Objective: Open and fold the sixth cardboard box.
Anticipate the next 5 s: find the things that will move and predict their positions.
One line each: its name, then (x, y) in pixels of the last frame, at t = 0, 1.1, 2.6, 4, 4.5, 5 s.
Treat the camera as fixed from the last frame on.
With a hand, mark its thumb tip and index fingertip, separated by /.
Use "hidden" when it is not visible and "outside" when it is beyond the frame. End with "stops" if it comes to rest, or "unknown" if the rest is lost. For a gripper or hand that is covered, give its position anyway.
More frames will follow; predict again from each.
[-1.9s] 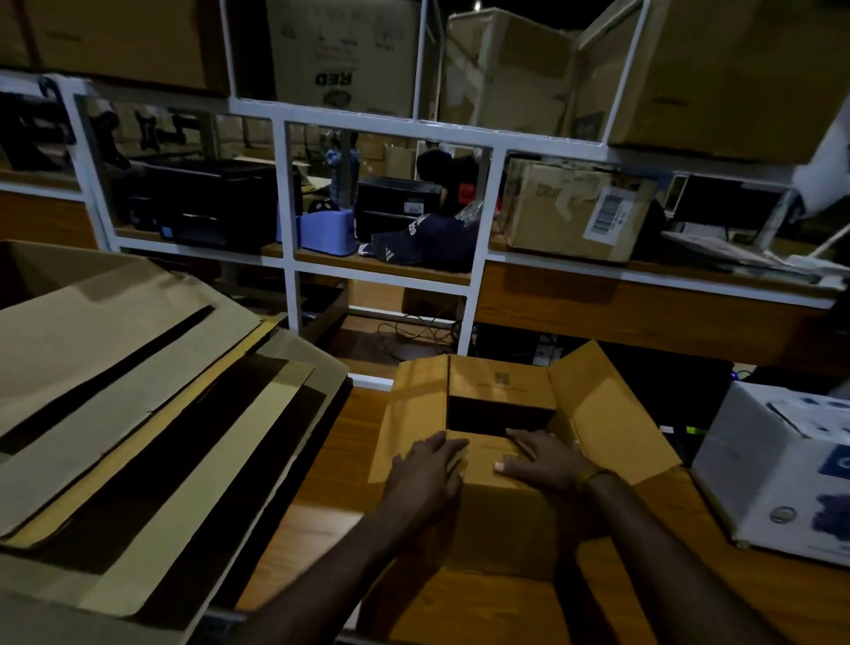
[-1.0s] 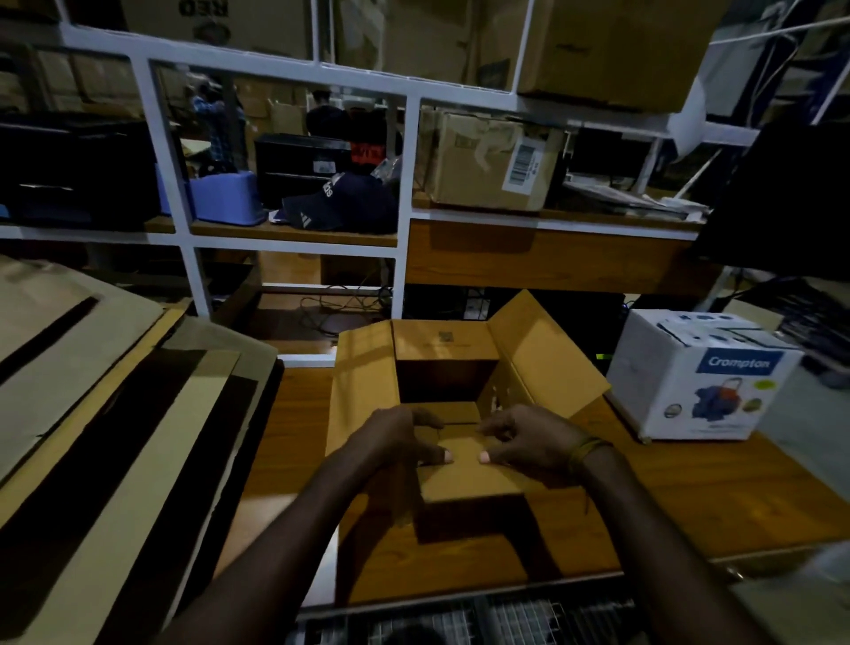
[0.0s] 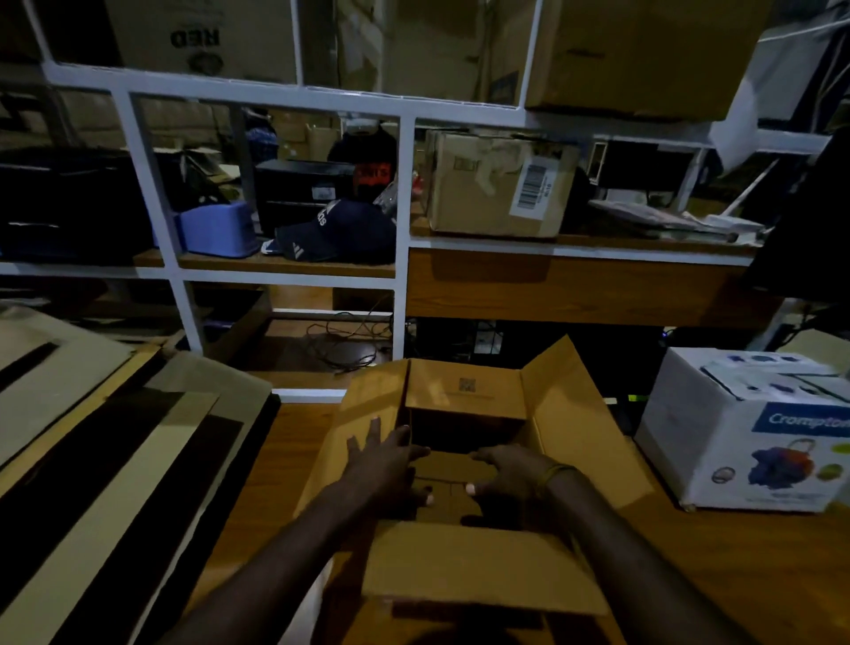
small brown cardboard box: (467, 485) (479, 418) (476, 507) (537, 581) (500, 586) (396, 610)
left hand: (430, 494)/(427, 441) (447, 377)/(447, 331) (443, 465)/(424, 408) outside/(469, 628) outside/(446, 634) outside
right hand: (465, 483)/(473, 444) (499, 380)/(495, 337) (514, 485)/(532, 424) outside/(596, 618) unknown

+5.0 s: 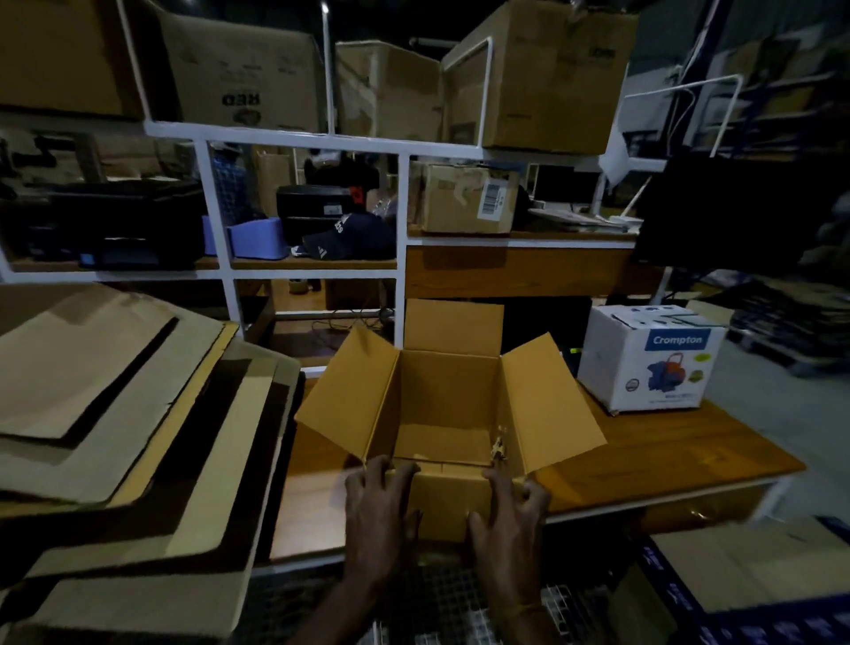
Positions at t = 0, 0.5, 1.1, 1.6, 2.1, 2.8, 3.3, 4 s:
small brown cardboard box: (448, 426) (419, 413) (130, 364) outside outside outside outside outside
left hand: (414, 515)/(412, 466) (389, 510)/(380, 450) (165, 498)/(122, 411) outside outside outside outside outside
right hand: (470, 517)/(483, 472) (458, 513)/(483, 460) (294, 515)/(332, 440) outside outside outside outside outside

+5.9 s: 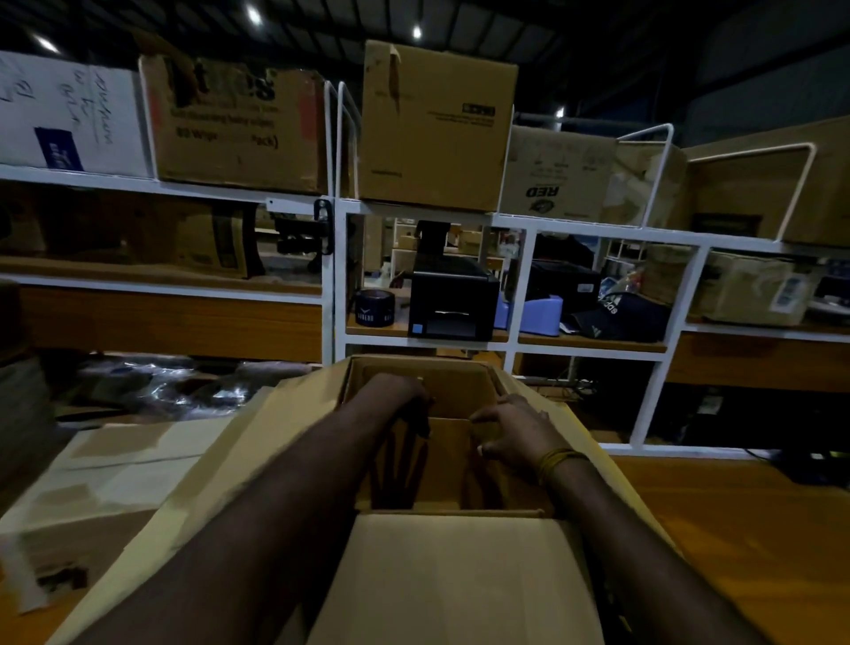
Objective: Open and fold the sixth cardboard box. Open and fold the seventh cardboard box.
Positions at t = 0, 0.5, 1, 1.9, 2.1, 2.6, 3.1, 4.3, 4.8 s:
small brown cardboard box: (438, 446) (439, 452) (446, 449) (400, 430) (400, 430) (400, 430) hidden hidden hidden
right hand: (477, 445)/(468, 412) (490, 439)/(463, 415) (484, 425)/(469, 404) (568, 467)/(556, 444) (651, 514)/(637, 486) outside outside outside outside

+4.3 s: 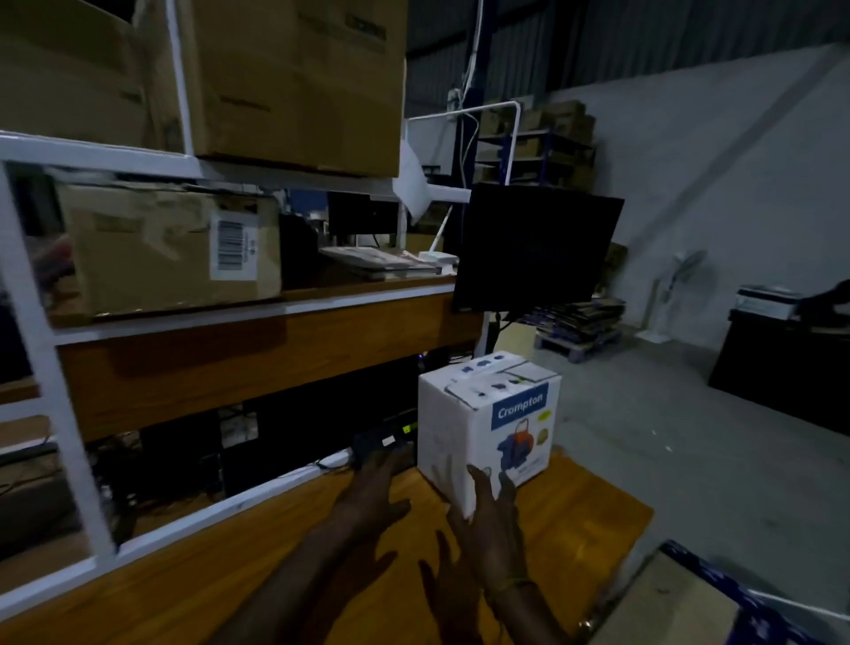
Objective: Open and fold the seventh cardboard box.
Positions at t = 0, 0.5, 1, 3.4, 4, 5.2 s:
white Crompton cardboard box: (489, 428) (500, 409) (507, 413) outside (364, 581) (339, 615)
left hand: (415, 494)/(413, 434) (467, 397)/(454, 357) (483, 410)/(468, 375) outside outside (311, 616)/(307, 567)
right hand: (450, 495)/(476, 456) (467, 407)/(492, 381) (480, 436)/(509, 411) outside outside (388, 582)/(387, 536)

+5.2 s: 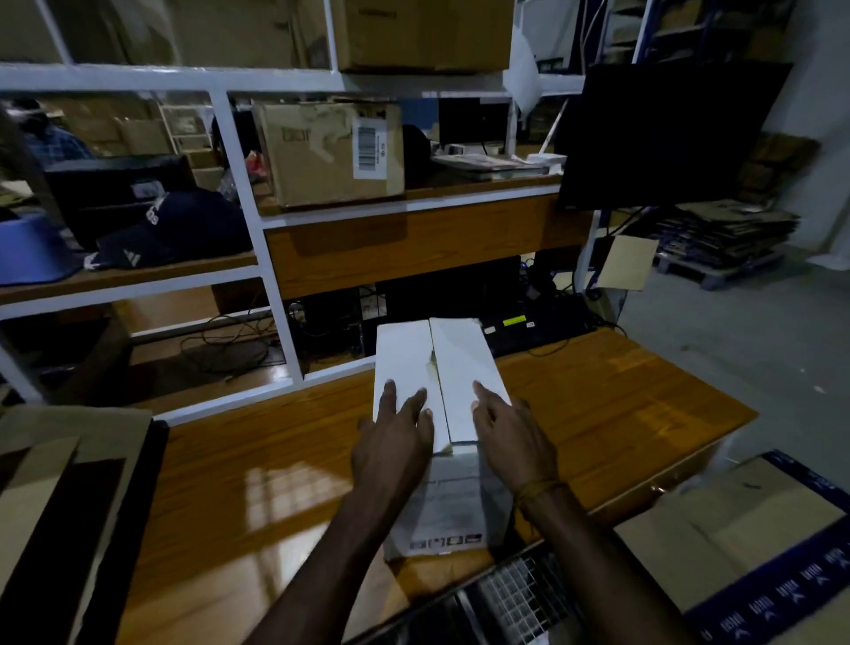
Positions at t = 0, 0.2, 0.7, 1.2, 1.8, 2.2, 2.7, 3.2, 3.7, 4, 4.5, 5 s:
left hand: (424, 409)/(421, 386) (422, 412)/(418, 388) (453, 406)/(469, 379) (471, 419)/(497, 403) (469, 418)/(489, 408) (458, 424)/(473, 417) (459, 427)/(463, 410) (416, 409)/(425, 389) (341, 425)/(337, 395) (334, 431)/(332, 419) (383, 429)/(368, 399) (374, 367)/(406, 393)
right hand: (477, 403)/(478, 379) (457, 412)/(473, 381) (490, 418)/(493, 376) (535, 415)/(564, 367) (485, 431)/(514, 401) (485, 433)/(506, 406) (467, 437)/(466, 417) (402, 446)/(413, 398) (396, 441)/(359, 415) (391, 444)/(369, 421) (400, 448)/(405, 399) (442, 410)/(443, 367)

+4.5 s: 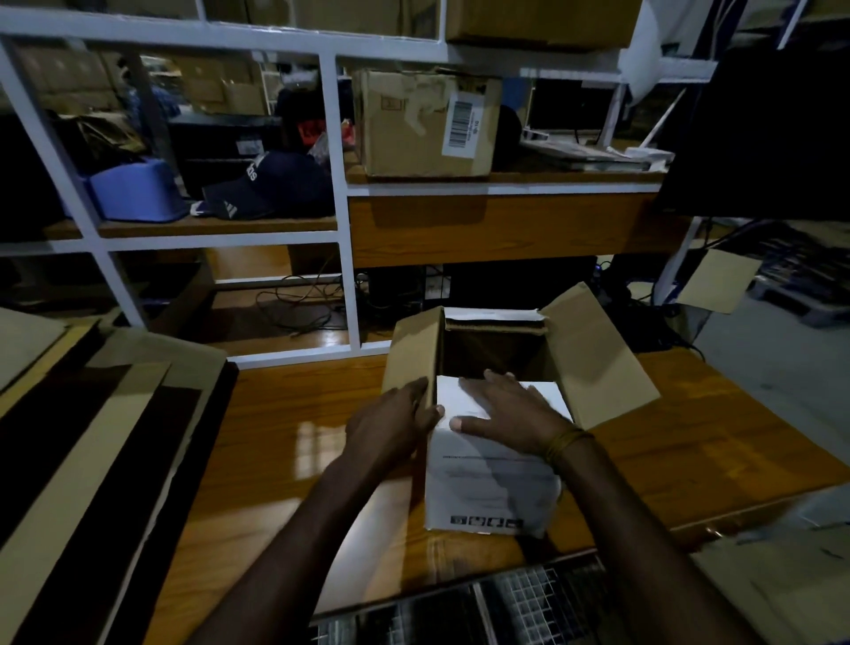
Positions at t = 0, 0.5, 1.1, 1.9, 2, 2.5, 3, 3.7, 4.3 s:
white Crompton cardboard box: (494, 415) (502, 415) (505, 427) (505, 425) (513, 423) (508, 422) (523, 403) (521, 388) (516, 394)
left hand: (440, 400)/(428, 368) (444, 336)/(470, 369) (483, 435)/(480, 419) (481, 465)/(468, 431) (488, 455)/(471, 427) (487, 400)/(480, 354) (471, 345)/(489, 286) (469, 321)/(478, 275) (466, 305)/(466, 288)
right hand: (453, 421)/(463, 375) (503, 392)/(511, 350) (524, 442)/(526, 427) (516, 455)/(520, 440) (515, 441)/(524, 449) (523, 393)/(526, 350) (537, 361)/(535, 300) (530, 335)/(527, 284) (521, 297)/(519, 296)

